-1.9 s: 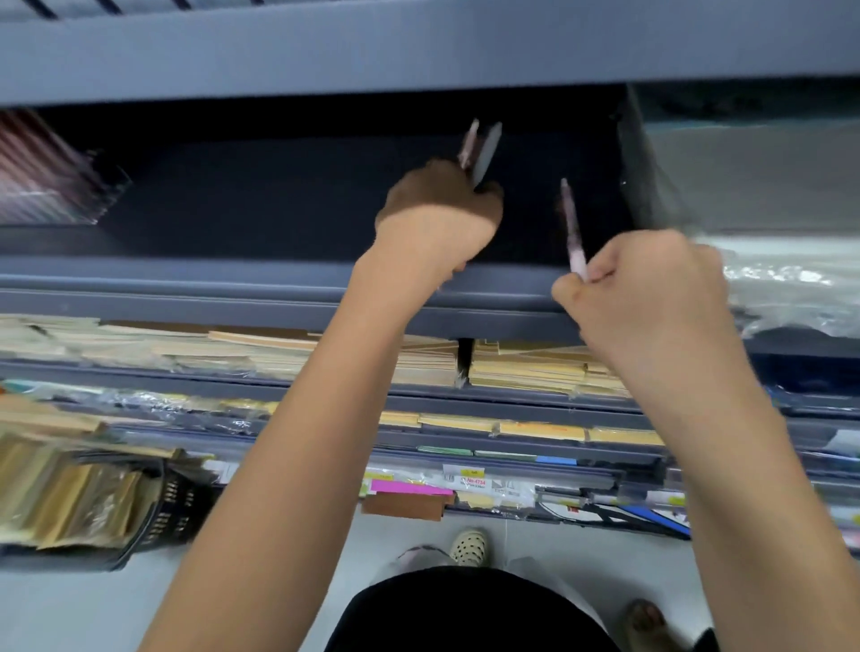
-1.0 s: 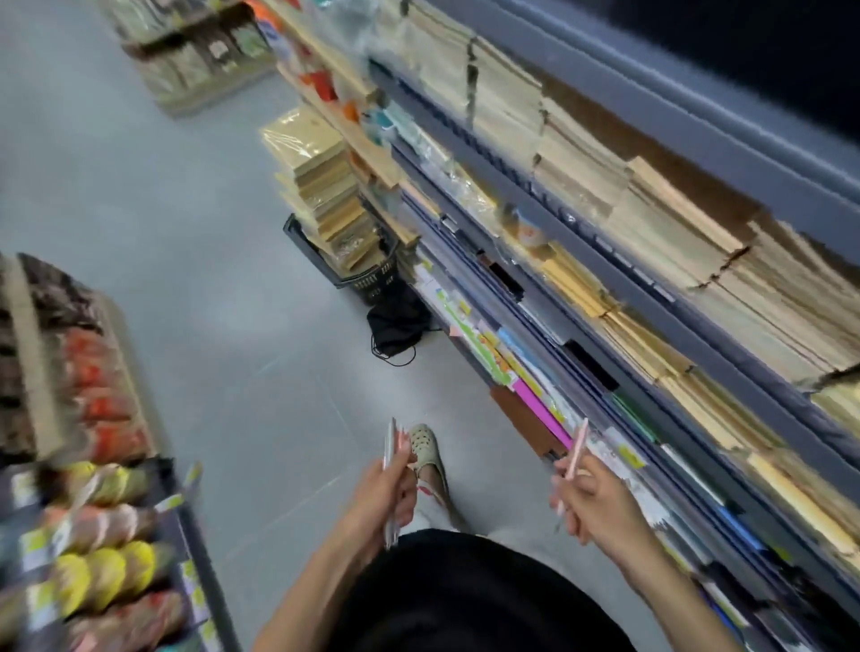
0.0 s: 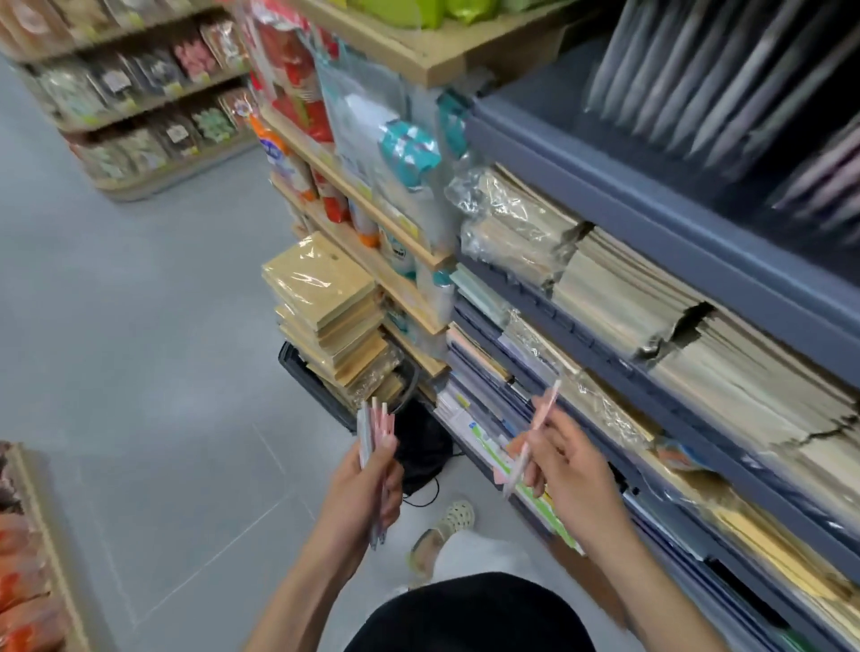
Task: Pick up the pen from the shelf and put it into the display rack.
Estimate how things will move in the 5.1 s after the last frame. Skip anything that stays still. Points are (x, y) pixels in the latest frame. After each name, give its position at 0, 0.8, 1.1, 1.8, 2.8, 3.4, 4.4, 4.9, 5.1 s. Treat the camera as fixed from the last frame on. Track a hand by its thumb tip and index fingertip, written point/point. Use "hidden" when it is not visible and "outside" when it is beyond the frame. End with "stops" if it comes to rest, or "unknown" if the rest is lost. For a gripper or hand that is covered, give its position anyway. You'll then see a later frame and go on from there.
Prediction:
pink pen: (532, 438) (741, 302) outside outside hidden hidden hidden hidden hidden
pink pen: (387, 428) (592, 187) (763, 152) (831, 166) (800, 198) outside outside hidden hidden
pink pen: (376, 425) (586, 175) (759, 138) (832, 152) (797, 158) outside (850, 247) (834, 266) (845, 264)
pink pen: hidden hidden (750, 125) (825, 137) hidden hidden (836, 201) (821, 218) (825, 216)
gray pen: (367, 457) (555, 195) (703, 150) (780, 160) (745, 170) (819, 220) (798, 211) (783, 214) (789, 215)
left hand: (395, 435)/(393, 455) (594, 194)/(594, 222) (755, 158)/(749, 176) (821, 172)/(767, 207) (810, 188)/(805, 182) outside (857, 233)/(831, 252) (840, 244)/(841, 280) (838, 244)/(850, 281)
right hand: (526, 432)/(515, 414) (745, 300)/(784, 259) outside outside outside outside outside outside outside

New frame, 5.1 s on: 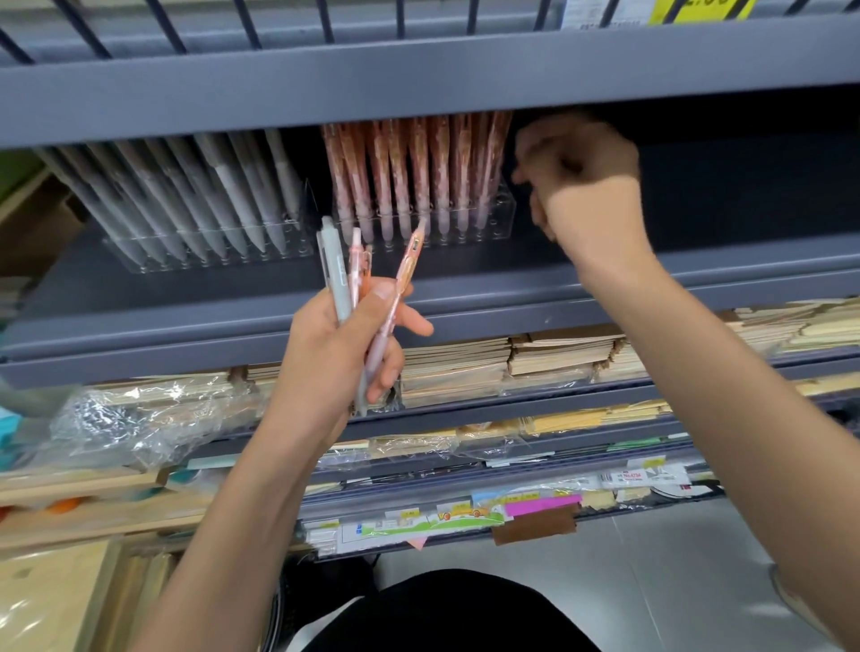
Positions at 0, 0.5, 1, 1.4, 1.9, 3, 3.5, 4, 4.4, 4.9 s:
pink pen: (398, 289) (502, 215) (538, 149) (506, 136) hidden hidden hidden hidden hidden hidden
pink pen: (357, 269) (372, 262) (362, 271) (345, 280) (382, 282) (574, 144) (509, 172) hidden hidden hidden
gray pen: (337, 282) (351, 277) (339, 284) (320, 290) (342, 288) (331, 246) (302, 236) (285, 249) (251, 278) (295, 194)
left hand: (382, 280)/(411, 297) (387, 265)/(421, 278) (374, 273)/(396, 284) (353, 293)/(354, 307) (374, 295)/(390, 291) (328, 260)/(369, 282) (288, 243)/(314, 252) (265, 292)/(269, 268) (227, 325)/(217, 314) (177, 318)/(188, 303)
right hand: (529, 154)/(513, 154) (535, 175)/(533, 181) (621, 126)/(607, 115) (513, 113)/(516, 108) (530, 134)/(523, 140) (593, 133)/(598, 129) (510, 140)/(512, 138) (515, 148)/(525, 156) (266, 271)/(256, 265) (321, 168)/(337, 176)

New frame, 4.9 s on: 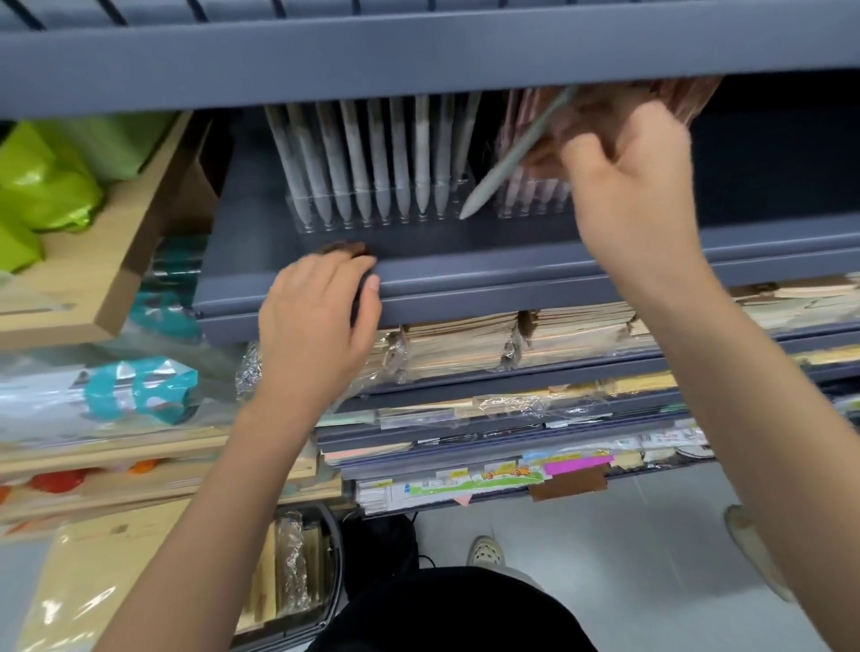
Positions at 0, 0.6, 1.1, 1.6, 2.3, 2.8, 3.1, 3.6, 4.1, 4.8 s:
gray pen: (517, 152) (485, 134) (467, 144) (466, 143) hidden hidden hidden hidden hidden hidden
left hand: (368, 275)/(365, 262) (361, 273)/(364, 260) (359, 272)/(365, 259) (359, 274)/(367, 260) (310, 195)/(277, 178) (292, 193)/(281, 188) (295, 186)/(287, 181) (311, 185)/(298, 185) (429, 149)/(427, 168) (424, 161)/(423, 155)
right hand: (568, 126)/(559, 134) (520, 97)/(534, 133) (468, 112)/(471, 137) (472, 136)/(467, 130) (461, 163)/(467, 160) (468, 170)/(469, 166) (467, 170)/(470, 166) (466, 163)/(473, 162) (472, 165)/(470, 166) (474, 168)/(470, 167)

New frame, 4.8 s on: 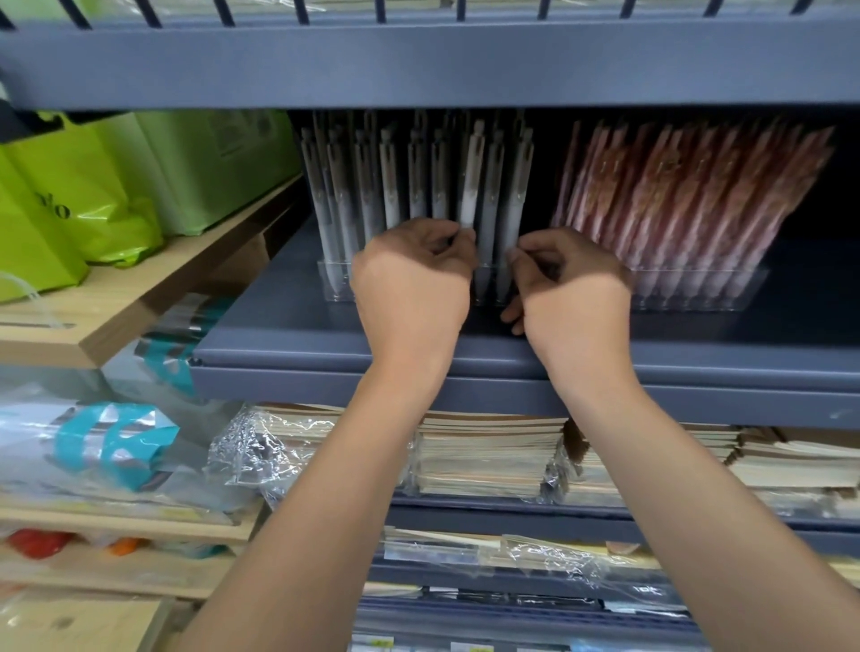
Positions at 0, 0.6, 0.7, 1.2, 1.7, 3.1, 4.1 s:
left hand: (462, 234)/(463, 230) (457, 222)/(462, 237) (463, 236)/(470, 239) (476, 213)/(473, 227) (466, 199)/(468, 219) (446, 206)/(439, 217) (409, 201)/(383, 218)

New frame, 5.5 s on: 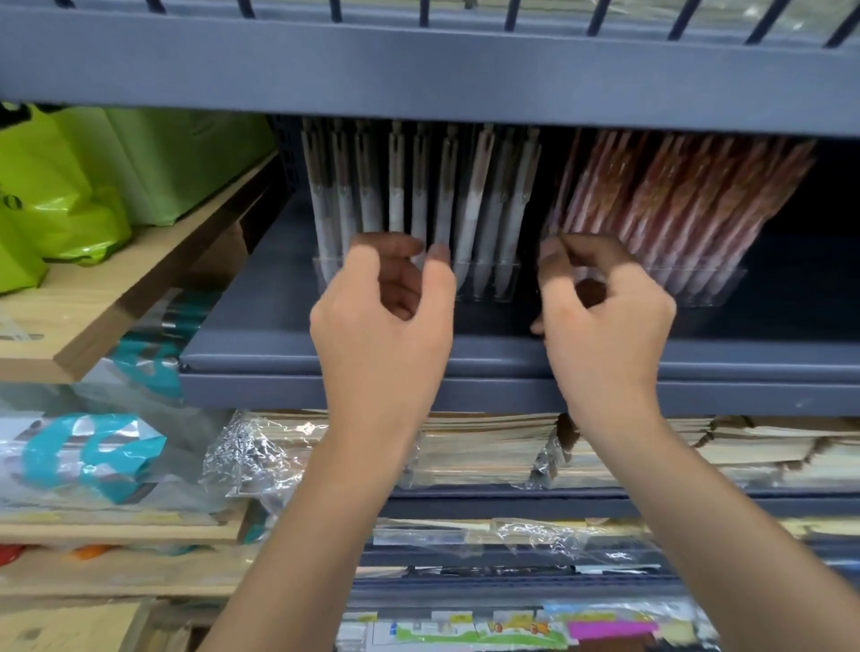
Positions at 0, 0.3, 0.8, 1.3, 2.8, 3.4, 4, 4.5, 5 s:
left hand: (435, 244)/(429, 258) (580, 273)/(564, 259) (579, 239)/(562, 236) (568, 237)/(558, 256) (728, 247)/(720, 253) (715, 240)/(695, 278) (712, 248)/(696, 249) (609, 327)/(588, 320) (351, 271)/(308, 260)
right hand: (554, 243)/(543, 255) (776, 278)/(778, 269) (735, 254)/(744, 240) (744, 249)/(741, 239) (746, 258)/(736, 253) (752, 260)/(740, 253) (753, 257)/(742, 250) (780, 264)/(778, 257) (525, 266)/(522, 238)

